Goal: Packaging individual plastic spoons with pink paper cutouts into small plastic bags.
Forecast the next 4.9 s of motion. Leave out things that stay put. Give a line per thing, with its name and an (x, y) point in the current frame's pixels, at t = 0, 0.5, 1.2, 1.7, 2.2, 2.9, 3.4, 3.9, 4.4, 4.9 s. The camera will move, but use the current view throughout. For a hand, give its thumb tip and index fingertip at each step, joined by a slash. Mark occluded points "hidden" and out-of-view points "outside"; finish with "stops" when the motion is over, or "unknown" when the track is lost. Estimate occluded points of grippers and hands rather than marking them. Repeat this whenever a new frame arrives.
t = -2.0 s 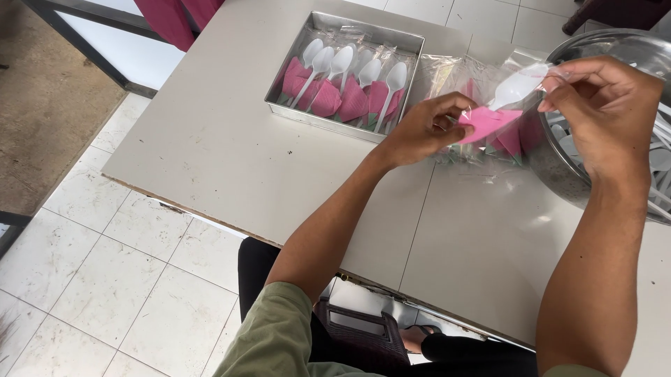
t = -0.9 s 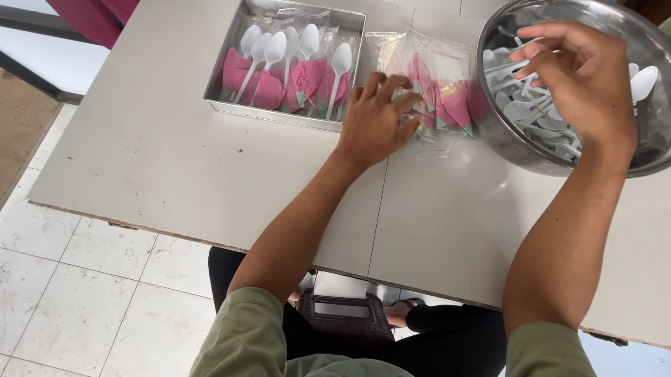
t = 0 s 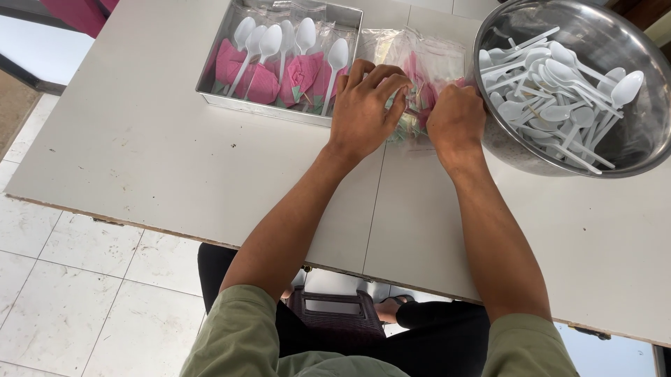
clear bag with pink paper cutout: (417, 82) (409, 71) (395, 104) (401, 99) (411, 118) (413, 89) (403, 113) (401, 109) (396, 113) (400, 114)
left hand: (403, 87)/(406, 88) (395, 61)/(395, 68) (389, 59)/(394, 60) (408, 78)/(402, 68) (414, 85)/(397, 51) (425, 97)/(424, 66) (411, 93)/(413, 83) (412, 92)/(418, 96) (416, 93)/(409, 92) (421, 94)/(420, 82)
right hand: (447, 114)/(446, 108) (432, 70)/(433, 92) (425, 113)/(415, 114) (434, 58)/(438, 40) (413, 86)/(409, 79) (429, 51)/(439, 51) (440, 58)/(445, 33) (440, 66)/(436, 51) (427, 72)/(424, 67) (427, 79)/(429, 80)

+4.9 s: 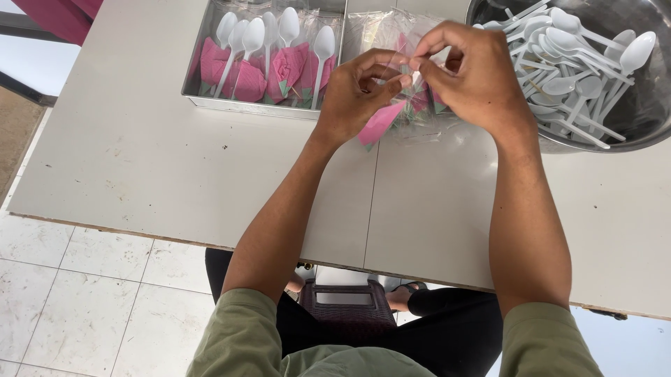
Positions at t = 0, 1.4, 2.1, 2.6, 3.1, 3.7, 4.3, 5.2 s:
clear bag with pink paper cutout: (390, 103) (369, 52) (366, 39) (363, 45) (355, 44) (354, 46) (356, 46) (363, 38)
white plastic spoon: hidden hidden hidden hidden hidden (583, 117) (658, 13) (510, 16)
left hand: (409, 80)/(409, 66) (320, 25)/(300, 1) (339, 33)/outside (339, 33)/(320, 16) (325, 30)/(307, 26) (325, 35)/(305, 26) (326, 33)/(308, 28) (322, 31)/(326, 32)
right hand: (416, 63)/(418, 63) (402, 91)/(377, 50) (407, 96)/(375, 57) (405, 84)/(382, 55) (520, 46)/(490, 31) (574, 100)/(571, 98) (658, 32)/(661, 20) (549, 20)/outside

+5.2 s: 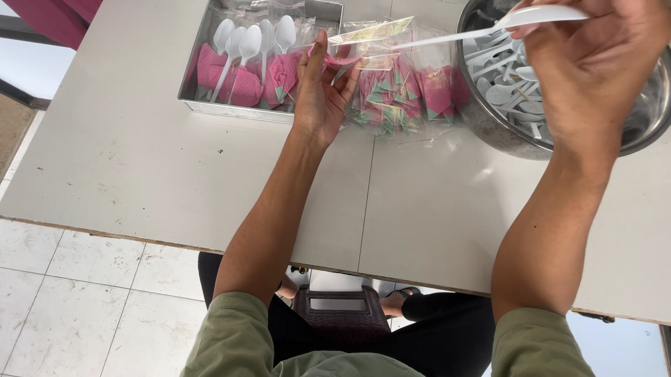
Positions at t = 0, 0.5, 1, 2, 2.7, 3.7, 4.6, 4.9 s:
clear bag with pink paper cutout: (359, 46) (364, 49) (370, 58) (391, 76) (394, 107) (384, 127) (384, 112) (394, 94)
white plastic spoon: (498, 28) (396, 51) (365, 65) (400, 69) (395, 103) (390, 111) (390, 105) (399, 86)
left hand: (319, 39)/(323, 40) (325, 40)/(332, 39) (331, 43)/(334, 39) (384, 71)/(388, 55) (388, 70)/(395, 62) (365, 71)/(386, 72) (384, 68)/(377, 47) (380, 77)/(380, 40)
right hand: (534, 33)/(540, 8) (413, 43)/(425, 40) (395, 73)/(394, 56) (436, 47)/(439, 52) (411, 71)/(414, 56) (418, 62)/(411, 66) (411, 70)/(414, 70) (429, 51)/(428, 48)

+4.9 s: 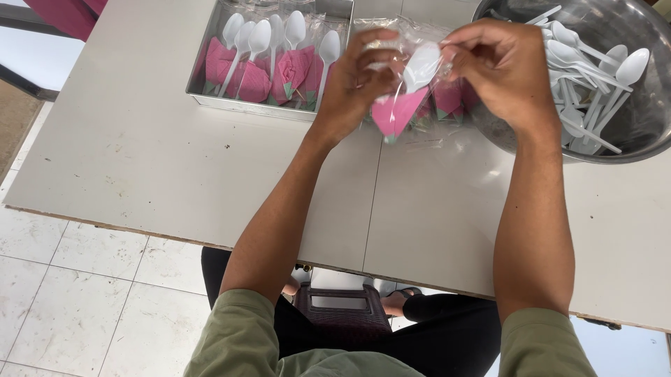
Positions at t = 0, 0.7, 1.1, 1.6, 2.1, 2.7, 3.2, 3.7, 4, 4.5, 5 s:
clear bag with pink paper cutout: (407, 92) (295, 51) (298, 50) (293, 55) stops
white plastic spoon: (413, 84) (297, 42) stops
clear bag with pink paper cutout: hidden hidden hidden (361, 69) (365, 67) (365, 67) (359, 50) (409, 82) (402, 79) (401, 80) (401, 102)
left hand: (393, 75)/(395, 37) (319, 73)/(297, 45) (334, 68)/(301, 45) (364, 85)/(352, 84) (363, 92)/(358, 89) (361, 84)/(359, 85) (350, 61)/(356, 53) (404, 91)/(415, 66) (388, 61)/(399, 58) (390, 63)/(384, 63) (398, 80)/(399, 25)
right hand: (444, 50)/(443, 46) (517, 12)/(503, 6) (462, 58)/(445, 49) (430, 96)/(423, 109) (428, 96)/(435, 121) (424, 94)/(441, 119) (418, 67)/(421, 49) (439, 43)/(438, 33) (420, 61)/(425, 60) (436, 38)/(441, 28) (402, 77)/(412, 14)

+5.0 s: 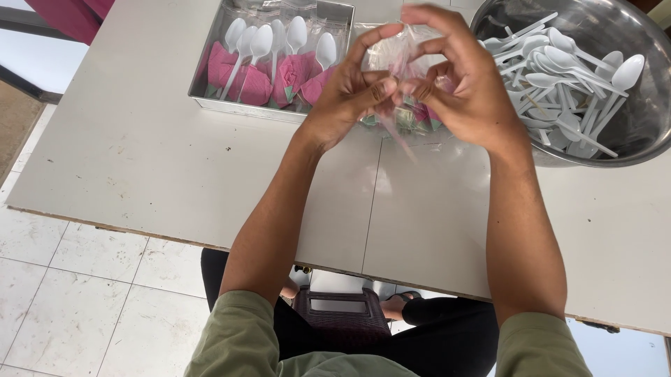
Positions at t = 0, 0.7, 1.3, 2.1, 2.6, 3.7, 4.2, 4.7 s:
clear bag with pink paper cutout: (398, 105) (394, 111) (383, 111) (400, 57) (378, 36) (372, 41) stops
left hand: (396, 83)/(396, 30) (409, 91)/(412, 94) (406, 88)/(399, 100) (373, 54)/(360, 36) (333, 36)/(321, 1) (329, 35)/(326, 30) (325, 38)/(322, 40) (326, 37)/(324, 45)
right hand: (399, 81)/(409, 19) (436, 37)/(440, 8) (408, 79)/(403, 57) (444, 51)/(428, 52) (411, 89)/(391, 49) (418, 81)/(404, 26) (578, 59)/(569, 71) (599, 95)/(590, 90)

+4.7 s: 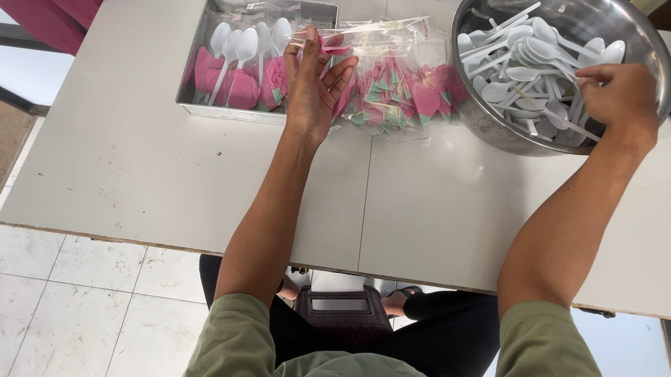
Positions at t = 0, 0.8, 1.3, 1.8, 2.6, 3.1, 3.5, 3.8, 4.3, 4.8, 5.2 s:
clear bag with pink paper cutout: (359, 39) (363, 35) (365, 34) (363, 37) (372, 49) (368, 51) (372, 47) (369, 50) (372, 50) (396, 42) (289, 27)
white plastic spoon: (566, 68) (544, 76) (616, 7) (490, 12) (432, 30) (414, 40) (401, 36) (379, 51) (372, 54) (417, 33) hidden
left hand: (309, 37)/(309, 45) (308, 34)/(316, 47) (307, 34)/(319, 38) (310, 39)/(324, 40) (328, 41)/(338, 57) (329, 43)/(341, 53) (331, 43)/(345, 50) (329, 43)/(342, 43) (327, 42)/(343, 51) (367, 64)/(352, 76) (293, 35)/(274, 41)
right hand: (586, 82)/(577, 78) (580, 90)/(571, 79) (578, 40)/(617, 14) (473, 26)/(484, 17) (425, 39)/(417, 39) (447, 8)/(468, 42) (438, 14)/(445, 29) (420, 34)/(401, 30) (412, 48)/(407, 35) (471, 20)/(467, 31) (497, 0)/outside

